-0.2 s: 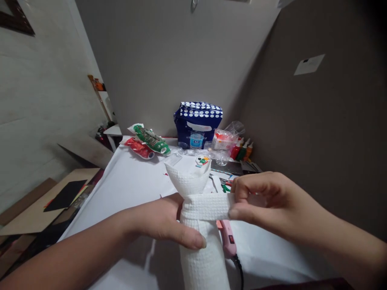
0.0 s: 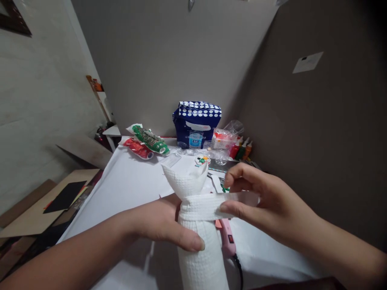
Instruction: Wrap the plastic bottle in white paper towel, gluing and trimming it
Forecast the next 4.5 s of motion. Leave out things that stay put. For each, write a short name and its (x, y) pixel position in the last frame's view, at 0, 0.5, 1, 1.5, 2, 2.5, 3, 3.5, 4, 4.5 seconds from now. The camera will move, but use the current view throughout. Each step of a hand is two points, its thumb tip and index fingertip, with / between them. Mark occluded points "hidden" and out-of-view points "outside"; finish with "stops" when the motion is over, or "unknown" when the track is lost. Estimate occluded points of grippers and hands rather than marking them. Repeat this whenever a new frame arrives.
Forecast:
left hand: (203, 256)/(227, 231) (202, 260)/(226, 230) (201, 258)/(218, 234) (199, 260)/(219, 241) (201, 262)/(213, 247) (200, 263)/(210, 244) (202, 275)/(231, 251) (204, 274)/(225, 257) (218, 273)/(230, 248) (215, 274)/(223, 245)
right hand: (219, 204)/(230, 193) (213, 203)/(224, 205) (207, 199)/(215, 202) (203, 201)/(212, 202) (204, 201)/(206, 202) (198, 201)/(209, 207) (190, 221)/(195, 184) (189, 212)/(192, 179) (190, 215)/(197, 169) (198, 212)/(193, 179)

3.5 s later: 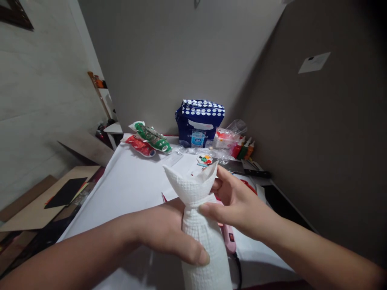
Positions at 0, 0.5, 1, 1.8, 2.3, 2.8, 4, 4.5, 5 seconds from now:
plastic bottle wrapped in white paper towel: (200, 230) (207, 232) (205, 232) (205, 233) (204, 233) (205, 231) (206, 233) (206, 237) (201, 226)
left hand: (212, 269)/(232, 253) (225, 269)/(236, 245) (222, 270)/(228, 242) outside/(232, 256) (210, 283)/(232, 252) (212, 277)/(222, 261) (218, 271)/(226, 263) (216, 272)/(226, 261) (213, 225)/(215, 190)
right hand: (195, 209)/(197, 177) (197, 212)/(202, 167) (204, 209)/(198, 176) (214, 210)/(199, 176) (209, 208)/(196, 184) (230, 259)/(217, 240) outside/(208, 252) (215, 215)/(194, 189) (192, 189)/(194, 165)

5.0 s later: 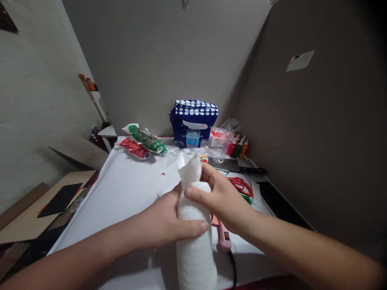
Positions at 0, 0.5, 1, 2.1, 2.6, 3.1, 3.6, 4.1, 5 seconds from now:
plastic bottle wrapped in white paper towel: (194, 227) (193, 226) (192, 227) (193, 233) (194, 234) (194, 234) (196, 231) (192, 233) (187, 233)
pink hot glue gun: (223, 234) (223, 234) (223, 234) (223, 234) (223, 234) (223, 234) (223, 234) (223, 234) (233, 206)
left hand: (206, 225)/(208, 190) (204, 241)/(210, 219) (203, 254)/(209, 236) (208, 241)/(211, 227) (210, 246)/(223, 224) (215, 255)/(229, 213) (213, 205)/(232, 217) (202, 209)/(209, 220) (188, 205)/(202, 195)
right hand: (184, 191)/(187, 166) (201, 219)/(215, 216) (226, 244)/(212, 253) (203, 220)/(220, 200) (208, 219)/(222, 201) (209, 214)/(222, 199) (211, 210)/(222, 198) (240, 204)/(236, 178) (232, 216)/(231, 218)

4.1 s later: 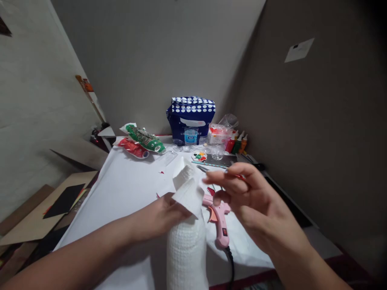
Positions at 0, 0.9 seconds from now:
pink hot glue gun: (219, 216) (231, 203)
left hand: (197, 206)/(204, 217) (183, 203)/(198, 193)
right hand: (231, 201)/(228, 175) (230, 213)/(229, 214)

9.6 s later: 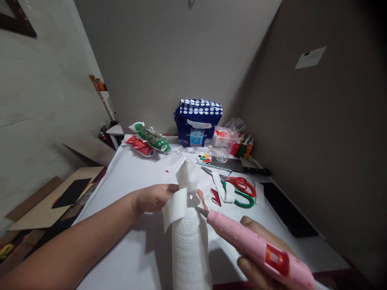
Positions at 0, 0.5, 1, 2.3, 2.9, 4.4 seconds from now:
plastic bottle wrapped in white paper towel: (189, 230) (189, 231) (189, 232) (181, 232) (191, 230) (191, 227)
left hand: (179, 206)/(193, 207) (178, 208)/(195, 210) (180, 206)/(205, 206) (173, 217)/(182, 218) (199, 250)/(219, 222) (206, 253)/(221, 203)

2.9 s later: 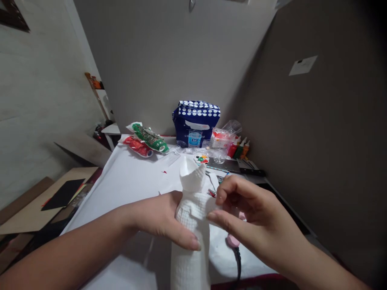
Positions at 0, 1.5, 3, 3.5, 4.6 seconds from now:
plastic bottle wrapped in white paper towel: (191, 229) (191, 226) (194, 220) (192, 221) (195, 223)
left hand: (199, 249)/(218, 221) (206, 251)/(219, 203) (200, 254)/(214, 230) (187, 255)/(206, 230) (201, 259)/(220, 233)
right hand: (211, 212)/(223, 210) (202, 206)/(211, 185) (202, 208)/(215, 187) (201, 209)/(211, 186) (185, 221)/(206, 185)

